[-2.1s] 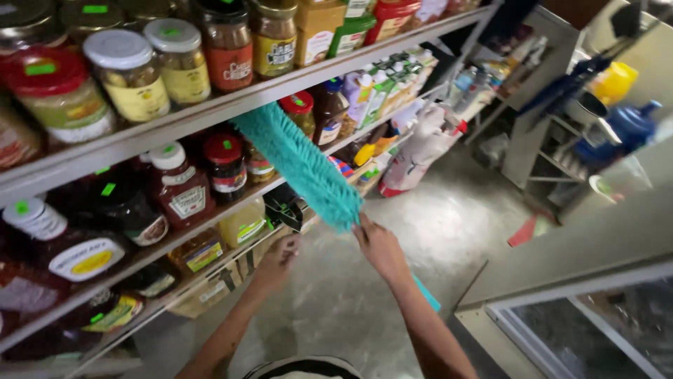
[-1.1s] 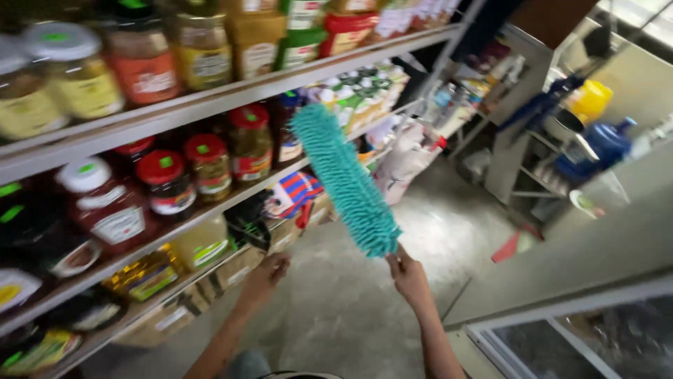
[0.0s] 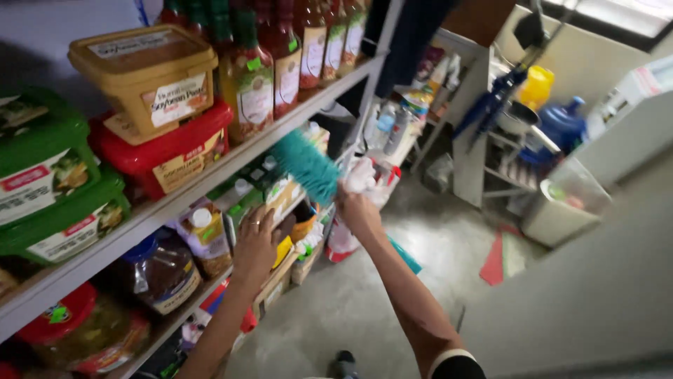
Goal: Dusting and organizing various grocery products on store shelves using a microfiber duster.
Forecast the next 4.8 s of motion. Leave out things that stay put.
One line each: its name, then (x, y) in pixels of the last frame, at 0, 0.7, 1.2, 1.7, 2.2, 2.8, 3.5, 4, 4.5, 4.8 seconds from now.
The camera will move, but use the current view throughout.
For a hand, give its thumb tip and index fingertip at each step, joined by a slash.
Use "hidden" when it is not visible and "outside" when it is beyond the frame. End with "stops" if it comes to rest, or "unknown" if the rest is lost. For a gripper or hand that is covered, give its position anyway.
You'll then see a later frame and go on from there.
teal microfiber duster: (316, 174) (337, 144) (364, 149) (338, 206) (355, 243) (341, 252) (374, 235) (361, 231) (311, 269) (287, 268)
left hand: (278, 232)/(272, 212) (281, 221)/(273, 194) (284, 192)/(247, 184) (277, 191)/(254, 180) (291, 200)/(287, 178) (361, 236)/(367, 220) (371, 263)/(382, 240) (364, 263)/(378, 240) (351, 285)/(358, 256) (338, 298)/(342, 265)
right hand: (338, 201)/(338, 186) (357, 153)/(356, 140) (387, 163)/(385, 144) (396, 242)/(396, 234) (410, 282)/(408, 268) (397, 283)/(396, 276) (404, 279)/(401, 276) (402, 276)/(403, 274) (380, 285)/(384, 281) (364, 279)/(359, 268)

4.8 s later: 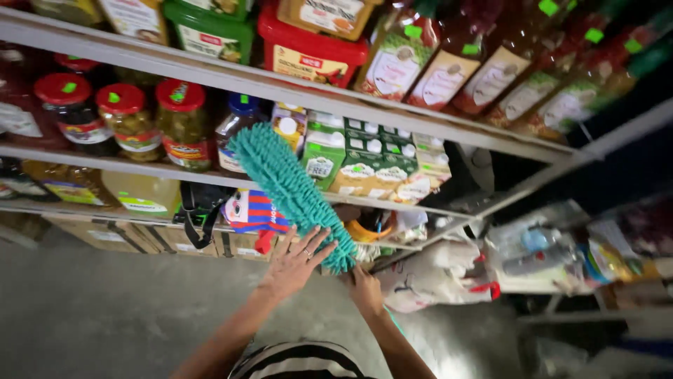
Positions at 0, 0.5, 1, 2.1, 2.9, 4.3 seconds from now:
teal microfiber duster: (303, 208) (282, 180) (241, 167) outside outside (249, 110)
left hand: (308, 263)/(335, 243) (291, 231)/(313, 203) (248, 191)/(255, 156) (207, 174)/(214, 140) (239, 66)/(259, 8) (199, 145)/(250, 130)
right hand: (348, 275)/(352, 264) (340, 224)/(342, 206) (300, 190)/(295, 170) outside (400, 102)/(418, 60) (325, 195)/(333, 184)

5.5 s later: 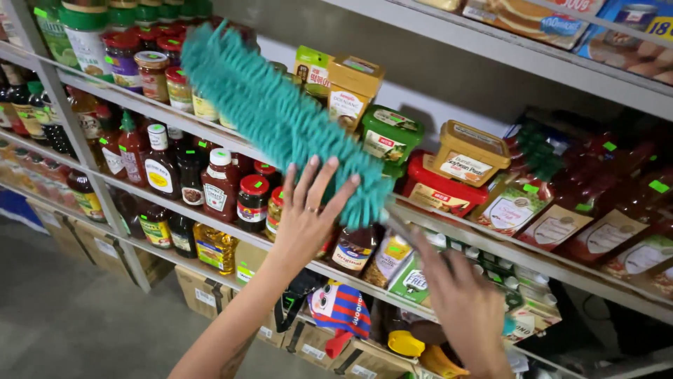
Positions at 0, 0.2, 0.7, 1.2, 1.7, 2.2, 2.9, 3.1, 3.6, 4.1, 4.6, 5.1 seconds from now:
teal microfiber duster: (310, 142) (310, 96) (238, 81) (181, 48) (242, 28) (243, 32) (225, 44) (207, 50) (208, 62) (232, 75) (282, 82) (245, 85)
left hand: (324, 204)/(354, 178) (328, 200)/(349, 172) (221, 188)/(234, 158) (188, 174)/(195, 144) (161, 164)/(163, 131) (157, 168)/(162, 137) (161, 174)/(163, 144) (165, 181)/(169, 150) (176, 192)/(183, 161) (177, 192)/(185, 165) (204, 190)/(207, 159) (283, 164)/(305, 134)
right hand: (424, 266)/(422, 227) (399, 195)/(387, 153) (307, 149)/(302, 118) (258, 123)/(255, 92) (289, 80)/(295, 70) (291, 81)/(290, 62) (286, 114)/(287, 88) (279, 122)/(286, 98) (281, 147)/(285, 120) (294, 171)/(302, 144) (333, 192)/(345, 159) (330, 175)/(336, 140)

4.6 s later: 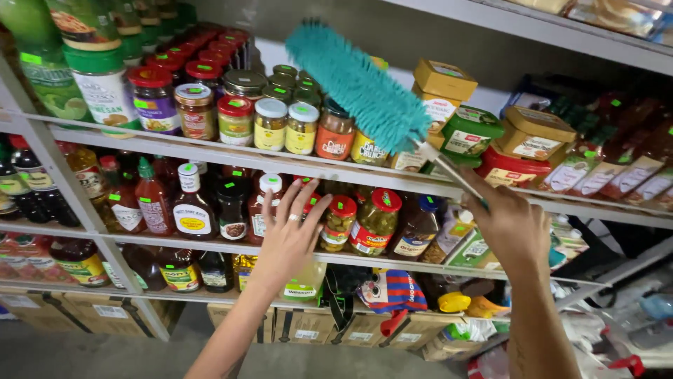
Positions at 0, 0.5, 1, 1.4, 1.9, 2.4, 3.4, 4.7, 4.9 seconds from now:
teal microfiber duster: (379, 103) (353, 114) (366, 107) (345, 153) (313, 208) (332, 214) (261, 280) (307, 290) (307, 301)
left hand: (322, 226)/(328, 196) (402, 183)/(441, 153) (413, 196)/(449, 165) (396, 246)/(389, 219) (379, 276)/(372, 268) (394, 285)/(405, 286) (308, 306)/(316, 312) (356, 351)/(353, 331) (357, 363)/(360, 344)
right hand: (460, 199)/(464, 167) (471, 187)/(464, 153) (465, 206)/(463, 171) (425, 291)/(433, 277) (393, 315)/(392, 291) (406, 315)/(405, 293) (333, 332)/(326, 310) (367, 372)/(365, 345) (376, 376)/(373, 350)

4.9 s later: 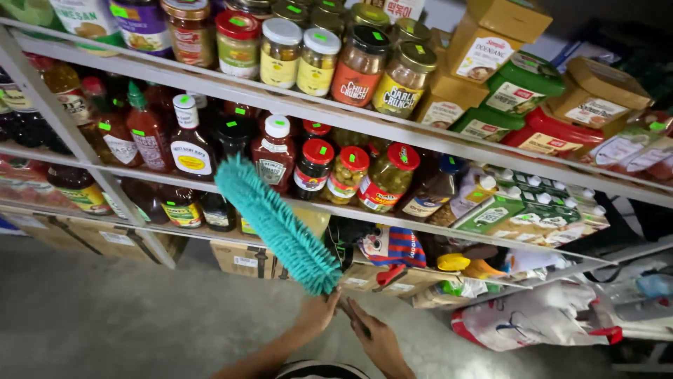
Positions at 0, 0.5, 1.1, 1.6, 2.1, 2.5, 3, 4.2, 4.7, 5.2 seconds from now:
teal microfiber duster: (292, 242) (276, 188) (315, 230) (340, 206) (342, 187) (329, 195) (374, 191) (418, 186) (367, 179) (331, 184)
left hand: (335, 304)/(340, 288) (316, 231)/(321, 245) (350, 305)/(352, 301) (349, 252)/(351, 245) (322, 235)/(323, 224) (328, 234)/(313, 211) (341, 243)/(328, 213) (348, 252)/(344, 227) (358, 247)/(349, 216) (344, 246)/(337, 222)
right hand: (352, 324)/(353, 300) (345, 272)/(342, 245) (394, 326)/(392, 300) (364, 309)/(369, 264) (354, 268)/(364, 230) (349, 286)/(360, 245) (370, 272)/(387, 237) (412, 261)/(427, 232) (371, 256)/(385, 221) (349, 274)/(357, 236)

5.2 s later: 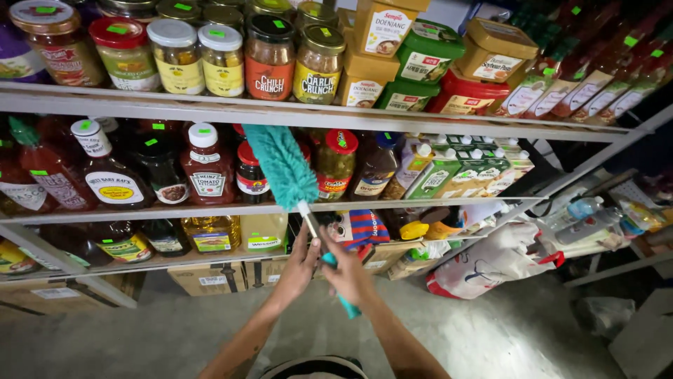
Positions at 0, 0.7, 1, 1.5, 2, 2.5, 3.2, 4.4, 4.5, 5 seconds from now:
teal microfiber duster: (291, 184) (347, 185) (362, 181) (318, 182) (322, 230) (250, 243) (140, 318) outside outside outside
left hand: (316, 242)/(306, 221) (349, 258)/(348, 234) (376, 267)/(364, 229) (350, 267)/(338, 236) (357, 302)/(350, 289) (294, 333)/(287, 325) (150, 364)/(149, 354) outside outside outside
right hand: (326, 268)/(326, 229) (353, 268)/(363, 233) (369, 249)/(376, 218) (356, 268)/(353, 230) (377, 322)/(374, 300) (316, 287)/(311, 267) (218, 324)/(216, 308) outside outside outside

